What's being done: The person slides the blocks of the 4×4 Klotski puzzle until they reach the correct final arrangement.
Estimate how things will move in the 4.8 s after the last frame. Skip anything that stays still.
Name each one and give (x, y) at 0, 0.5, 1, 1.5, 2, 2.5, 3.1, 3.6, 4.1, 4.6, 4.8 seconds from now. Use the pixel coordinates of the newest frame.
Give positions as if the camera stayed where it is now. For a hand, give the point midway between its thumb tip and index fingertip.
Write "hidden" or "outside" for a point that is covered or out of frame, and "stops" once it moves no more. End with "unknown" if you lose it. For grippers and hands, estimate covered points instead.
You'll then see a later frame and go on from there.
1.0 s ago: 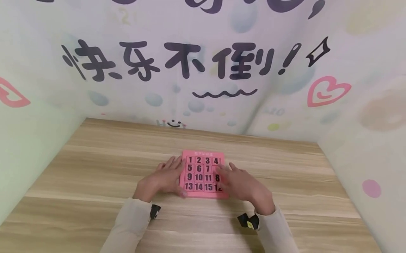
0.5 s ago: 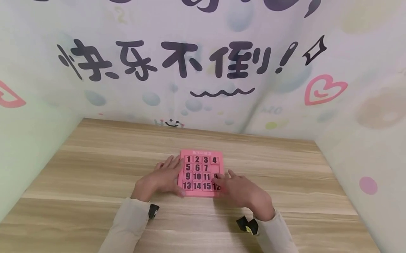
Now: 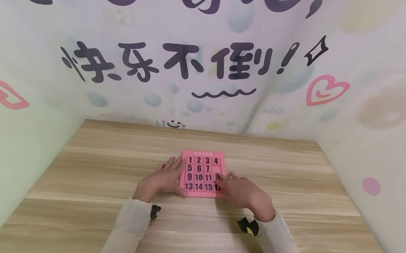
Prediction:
right hand: (213, 187) (213, 187) (215, 184) (215, 181) (215, 180) (215, 179) (215, 180) (216, 181) (217, 193) (218, 203) (218, 202)

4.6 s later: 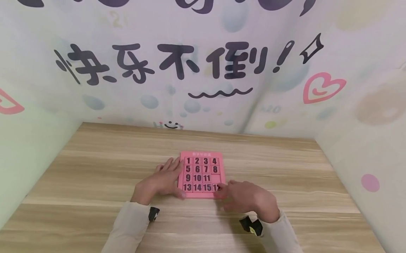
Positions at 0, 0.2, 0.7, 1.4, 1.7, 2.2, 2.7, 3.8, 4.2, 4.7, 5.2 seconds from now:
pink number 12 tile: (216, 188) (217, 188) (216, 186) (216, 182) stops
right hand: (217, 203) (217, 202) (217, 199) (215, 193) stops

